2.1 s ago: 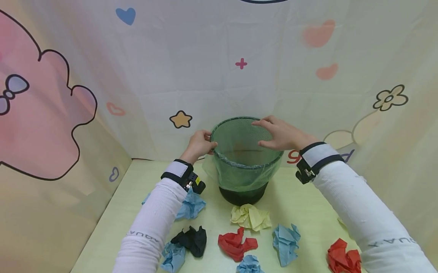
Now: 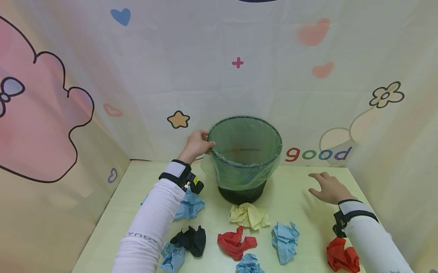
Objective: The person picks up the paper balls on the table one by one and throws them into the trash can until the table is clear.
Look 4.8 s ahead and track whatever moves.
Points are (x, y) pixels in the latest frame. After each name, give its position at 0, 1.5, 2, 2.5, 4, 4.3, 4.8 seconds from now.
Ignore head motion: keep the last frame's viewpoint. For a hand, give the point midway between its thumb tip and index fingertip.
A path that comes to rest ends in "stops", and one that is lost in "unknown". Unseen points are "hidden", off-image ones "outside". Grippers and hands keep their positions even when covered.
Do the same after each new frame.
yellow crumpled paper ball: hidden (344, 222) (343, 223) (342, 216) (315, 181) (310, 175) (301, 161)
right hand: (306, 180) (333, 211) (333, 217) (333, 209) (306, 179) (302, 174) (295, 160)

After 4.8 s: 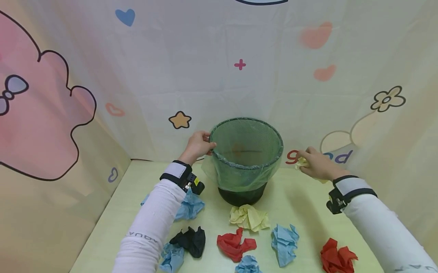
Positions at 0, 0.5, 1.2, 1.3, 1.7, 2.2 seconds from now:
yellow crumpled paper ball: (302, 163) (299, 152) (286, 134) (283, 133) (272, 131) (262, 130)
right hand: (296, 162) (294, 151) (282, 135) (280, 134) (270, 132) (261, 130)

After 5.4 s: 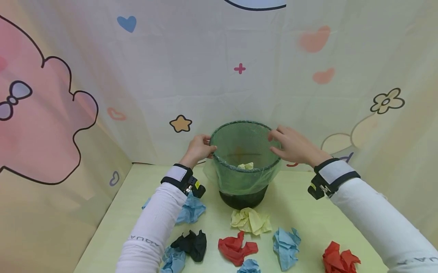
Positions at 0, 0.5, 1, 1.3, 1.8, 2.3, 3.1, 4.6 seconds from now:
red crumpled paper ball: (340, 259) (340, 259) (340, 259) (340, 259) (340, 259) (340, 259) (329, 263) (313, 241)
right hand: (269, 145) (279, 152) (287, 170) (294, 179) (312, 207) (315, 230) (311, 248) (306, 236)

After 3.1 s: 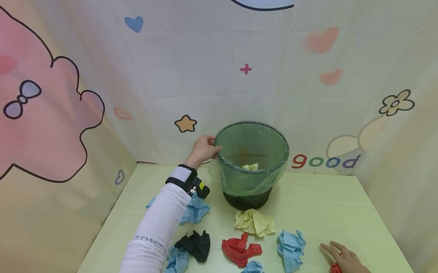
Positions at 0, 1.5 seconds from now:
red crumpled paper ball: (336, 268) (320, 245)
right hand: (317, 251) (311, 239)

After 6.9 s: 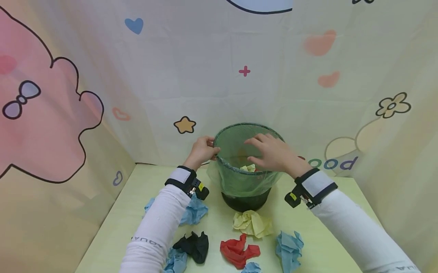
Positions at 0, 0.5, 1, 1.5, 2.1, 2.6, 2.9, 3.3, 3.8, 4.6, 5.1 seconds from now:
blue crumpled paper ball: (289, 250) (289, 250) (289, 250) (289, 250) (289, 250) (286, 249) (286, 249) (284, 247) (284, 244) (276, 231) (266, 223)
right hand: (248, 151) (256, 165) (260, 190) (261, 213) (271, 232) (274, 242) (277, 243) (278, 240) (279, 237) (270, 226) (261, 219)

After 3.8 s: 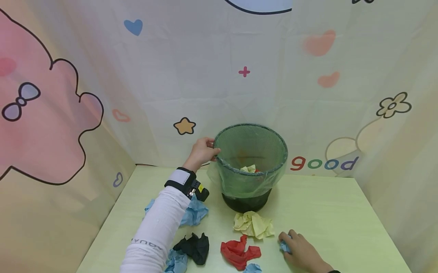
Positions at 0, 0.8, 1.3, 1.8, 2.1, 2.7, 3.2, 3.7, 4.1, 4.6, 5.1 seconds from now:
blue crumpled paper ball: (285, 245) (276, 232) (266, 225) (257, 217) (253, 210) (251, 196) (251, 170) (247, 155) (249, 147) (250, 142) (250, 140)
right hand: (280, 238) (271, 227) (261, 220) (253, 213) (250, 206) (248, 193) (246, 170) (244, 157) (247, 148) (249, 142) (248, 141)

